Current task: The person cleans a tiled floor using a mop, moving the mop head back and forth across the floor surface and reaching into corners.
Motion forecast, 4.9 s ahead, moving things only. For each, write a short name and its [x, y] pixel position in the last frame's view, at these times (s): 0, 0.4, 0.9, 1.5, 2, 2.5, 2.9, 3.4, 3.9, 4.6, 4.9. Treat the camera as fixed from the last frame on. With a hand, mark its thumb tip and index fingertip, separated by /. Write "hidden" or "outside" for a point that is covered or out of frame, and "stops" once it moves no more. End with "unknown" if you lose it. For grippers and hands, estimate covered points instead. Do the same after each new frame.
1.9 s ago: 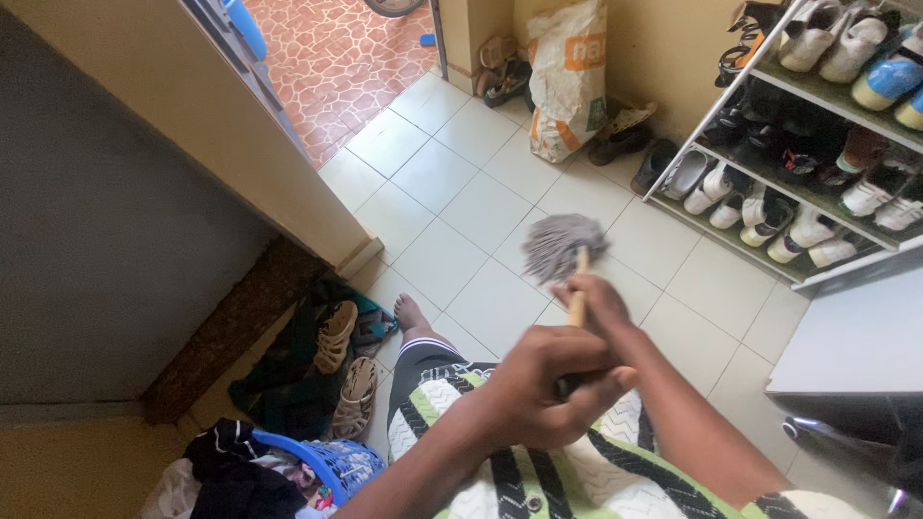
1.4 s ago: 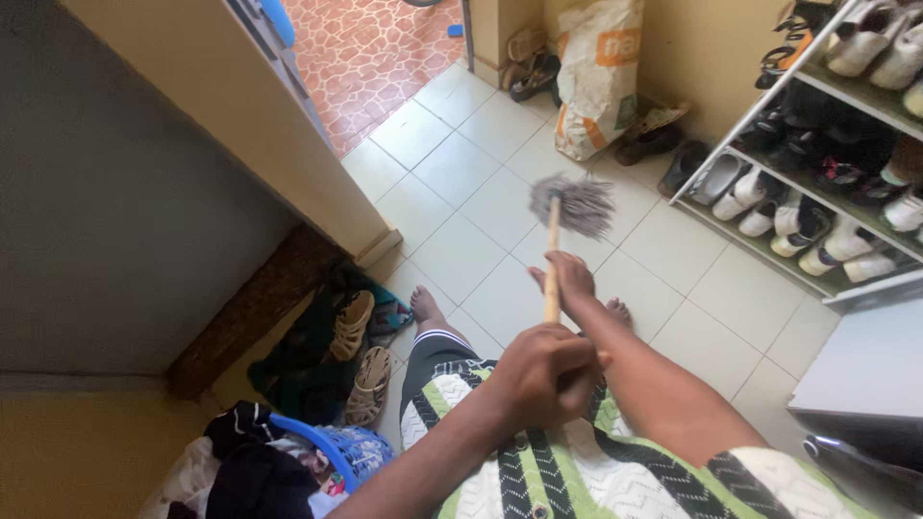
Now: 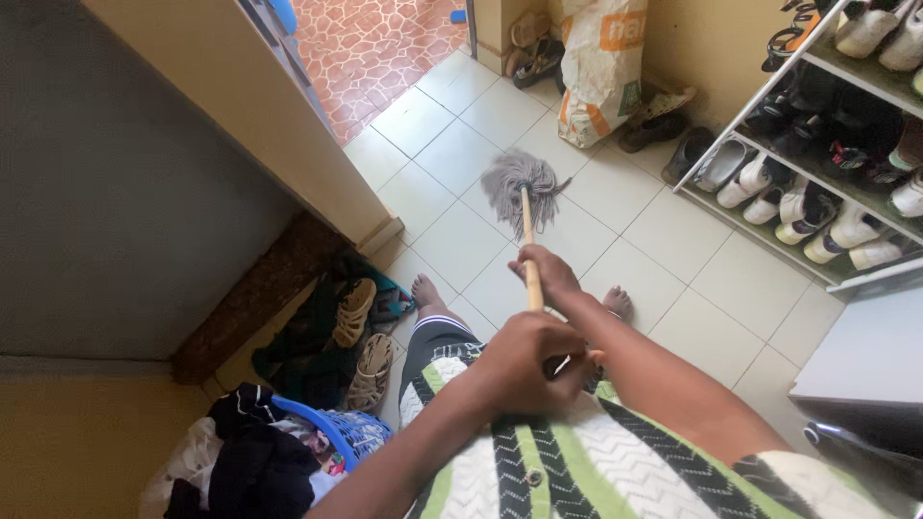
grey string mop with wooden handle: [525, 199] [503, 287] [475, 186] [472, 265] [523, 208] [592, 273] [452, 261] [551, 257] [578, 221] [534, 215] [541, 268]
left hand: [597, 365]/[576, 375] [583, 412]/[554, 438] [530, 295]/[512, 317] [571, 413]/[526, 432] [559, 339]/[543, 354] [587, 418]/[547, 447] [574, 432]/[522, 451] [541, 339]/[533, 349] [587, 343]/[594, 343] [633, 380]/[595, 394] [642, 412]/[570, 462]
right hand: [511, 261]/[522, 263] [486, 346]/[503, 348] [472, 271]/[480, 254] [451, 322]/[477, 326] [493, 274]/[514, 276] [525, 316]/[549, 326] [444, 325]/[467, 325] [510, 279]/[518, 300] [531, 280]/[545, 282] [523, 284]/[532, 280] [507, 327]/[532, 331]

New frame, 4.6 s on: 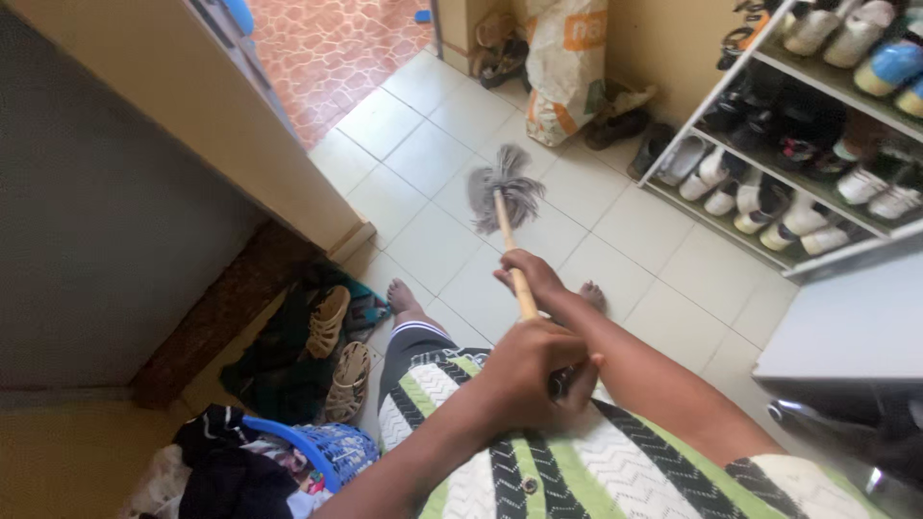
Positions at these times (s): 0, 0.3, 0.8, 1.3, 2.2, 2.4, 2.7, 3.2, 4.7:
grey string mop with wooden handle: [499, 202] [505, 256] [558, 210] [473, 273] [498, 214] [469, 261] [460, 278] [454, 258] [473, 209]
left hand: [598, 363]/[563, 380] [600, 398]/[531, 453] [595, 343]/[561, 371] [553, 431]/[519, 481] [529, 337]/[496, 370] [516, 384]/[471, 434] [553, 447]/[500, 456] [541, 347]/[530, 357] [566, 366]/[531, 361]
right hand: [495, 273]/[504, 268] [479, 317]/[504, 320] [524, 267]/[547, 274] [449, 327]/[467, 323] [488, 269]/[501, 267] [459, 308]/[476, 309] [451, 325]/[475, 323] [472, 309]/[480, 303] [480, 275]/[501, 281]

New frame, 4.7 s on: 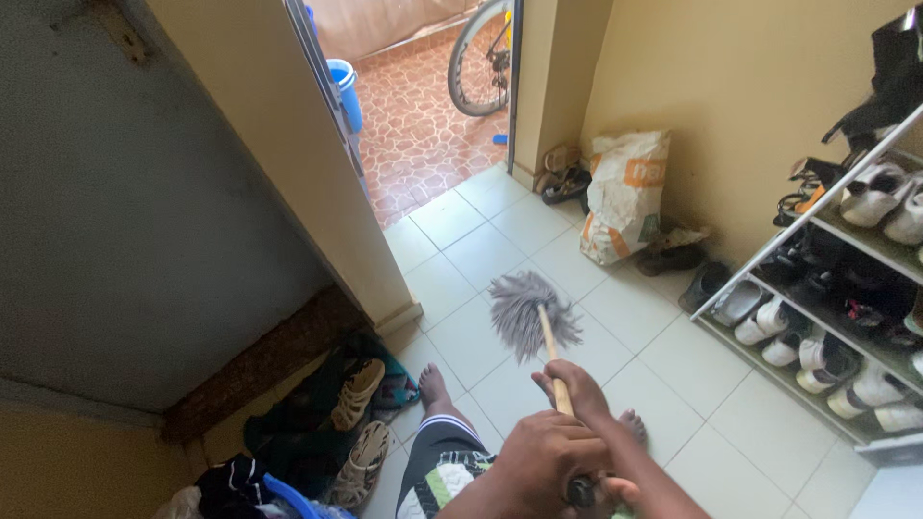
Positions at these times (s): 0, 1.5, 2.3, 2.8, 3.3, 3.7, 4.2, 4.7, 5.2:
grey string mop with wooden handle: [544, 316] [482, 360] [417, 264] [467, 319] [443, 253] [412, 239] [473, 312] [466, 241] [477, 291]
left hand: [630, 492]/[591, 479] [608, 469]/[566, 486] [504, 347]/[500, 347] [625, 480]/[597, 467] [508, 356]/[501, 363] [471, 298]/[467, 311] [569, 499]/[545, 486] [497, 354]/[491, 371] [530, 410]/[515, 423]
right hand: [534, 377]/[554, 387] [485, 427]/[497, 433] [489, 380]/[497, 360] [487, 369]/[488, 360] [502, 363]/[503, 355] [504, 391]/[517, 368] [473, 376]/[477, 373] [502, 377]/[521, 347] [490, 388]/[507, 346]

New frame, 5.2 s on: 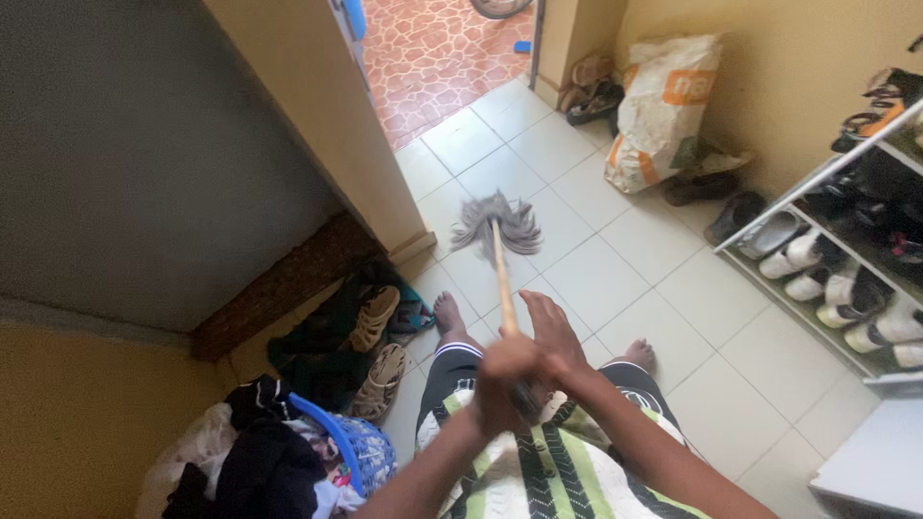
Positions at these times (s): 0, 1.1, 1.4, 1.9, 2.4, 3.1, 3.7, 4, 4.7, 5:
grey string mop with wooden handle: [496, 234] [522, 197] [513, 199] [513, 259] [608, 311] [558, 278] [491, 271] [543, 331] [595, 264] [558, 307]
left hand: [554, 367]/[535, 379] [542, 342]/[528, 354] [530, 311]/[517, 332] [605, 423]/[552, 429] [515, 337]/[521, 372] [628, 446]/[586, 466] [662, 501]/[662, 463] outside/[690, 510] [640, 405]/[580, 421] [497, 284]/[475, 286]
right hand: [505, 335]/[523, 291] [510, 320]/[511, 295] [518, 335]/[537, 289] [487, 312]/[494, 312] [517, 325]/[530, 337] [517, 340]/[532, 342] [537, 360]/[518, 326] [520, 381]/[518, 354] [537, 307]/[543, 309] [474, 344]/[481, 334]

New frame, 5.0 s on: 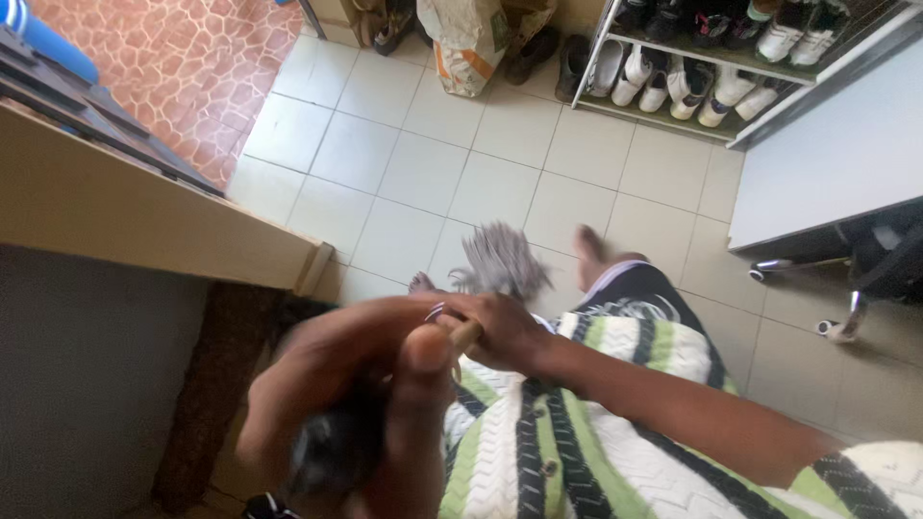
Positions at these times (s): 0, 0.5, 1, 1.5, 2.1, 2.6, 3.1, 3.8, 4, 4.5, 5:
grey string mop with wooden handle: [498, 277] [594, 225] [699, 238] [602, 277] [668, 242] [562, 268] [544, 168] [556, 233] [543, 176] [500, 290] [383, 255]
left hand: [441, 339]/[421, 345] [676, 358]/[636, 369] [752, 370]/[727, 409] [919, 459]/[788, 472] [774, 412]/[709, 443] [839, 491]/outside [652, 334]/[626, 350] [699, 450]/[677, 460] [667, 375]/[662, 371] [731, 401]/[687, 456] [583, 320]/[565, 352]
right hand: [444, 338]/[444, 324] [551, 257]/[552, 255] [611, 263]/[612, 258] [589, 338]/[573, 282] [601, 265]/[603, 272] [526, 310]/[541, 309] [524, 239]/[534, 225] [522, 283]/[541, 285] [534, 251]/[546, 250] [508, 302]/[497, 294] [434, 289]/[436, 270]

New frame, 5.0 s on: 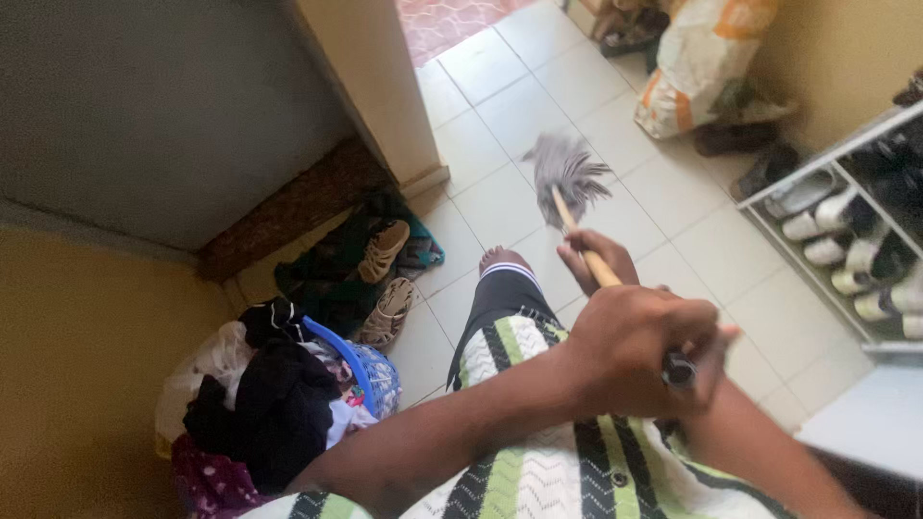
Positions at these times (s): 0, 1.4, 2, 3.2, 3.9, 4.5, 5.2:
grey string mop with wooden handle: [558, 195] [568, 169] [539, 144] [593, 115] [649, 148] [640, 196] [625, 117]
left hand: [727, 345]/[684, 361] [728, 295]/[654, 320] [690, 276]/[650, 294] [616, 244]/[596, 266] [671, 244]/[641, 265] [746, 296]/[694, 323] [650, 201]/[638, 202]
right hand: [554, 258]/[566, 245] [572, 216]/[582, 212] [553, 222]/[563, 231] [539, 209]/[563, 215] [582, 211]/[592, 220] [576, 260]/[588, 263] [559, 189]/[576, 198]

